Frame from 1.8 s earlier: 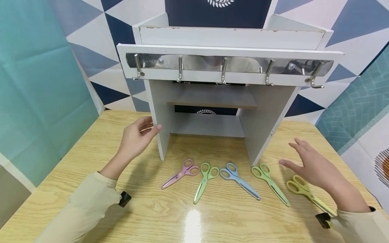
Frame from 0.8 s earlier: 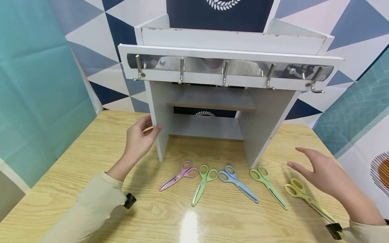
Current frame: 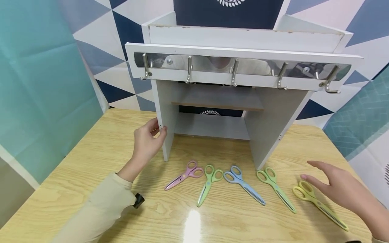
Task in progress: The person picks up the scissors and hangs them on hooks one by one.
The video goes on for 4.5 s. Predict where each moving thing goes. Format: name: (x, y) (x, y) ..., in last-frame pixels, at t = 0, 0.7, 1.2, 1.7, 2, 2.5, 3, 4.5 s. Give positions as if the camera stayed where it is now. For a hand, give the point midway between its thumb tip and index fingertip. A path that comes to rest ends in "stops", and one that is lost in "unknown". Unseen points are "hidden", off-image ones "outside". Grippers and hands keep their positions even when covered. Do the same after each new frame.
right hand: (312, 170) (322, 176) (328, 182) (327, 188) (322, 189) (322, 196) (326, 206) (333, 214)

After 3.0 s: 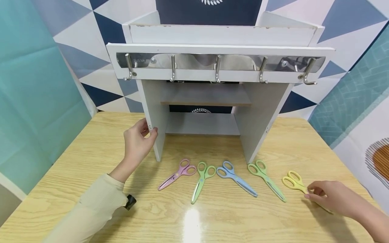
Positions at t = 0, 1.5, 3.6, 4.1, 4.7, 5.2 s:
yellow scissors: (305, 190) (305, 191) hidden hidden (293, 184) (289, 179)
right hand: (312, 193) (319, 200) unknown

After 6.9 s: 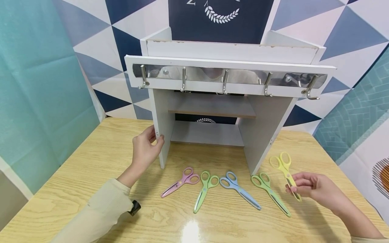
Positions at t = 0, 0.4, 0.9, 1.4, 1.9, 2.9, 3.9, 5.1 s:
yellow scissors: (288, 175) (288, 172) (289, 168) (289, 167) (289, 165) (289, 161) (289, 157) (287, 154)
right hand: (297, 187) (296, 184) (296, 180) (296, 179) (296, 176) (296, 173) (294, 169) (292, 165)

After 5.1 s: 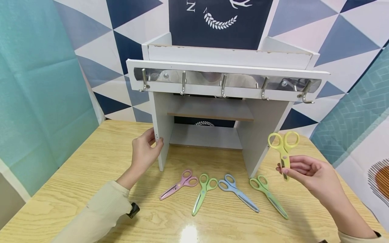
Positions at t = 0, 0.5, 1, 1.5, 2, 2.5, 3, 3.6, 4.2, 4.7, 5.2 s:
yellow scissors: (284, 157) (285, 154) (288, 152) (290, 149) (292, 145) (295, 143) (299, 135) (299, 127) (298, 124) (297, 122) (293, 122)
right hand: (289, 167) (291, 163) (293, 164) (294, 161) (296, 158) (299, 156) (303, 149) (304, 141) (301, 138) (300, 137) (297, 136)

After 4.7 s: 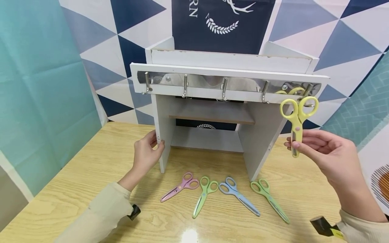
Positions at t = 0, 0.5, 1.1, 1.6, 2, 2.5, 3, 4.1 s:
right hand: (300, 140) (297, 139) (297, 139) (297, 143) (297, 144) (286, 150) (283, 160) (281, 172)

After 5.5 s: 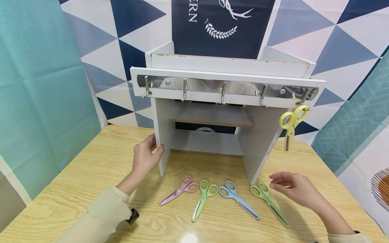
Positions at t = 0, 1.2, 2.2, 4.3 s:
right hand: (277, 184) (279, 193) (278, 200) (287, 207)

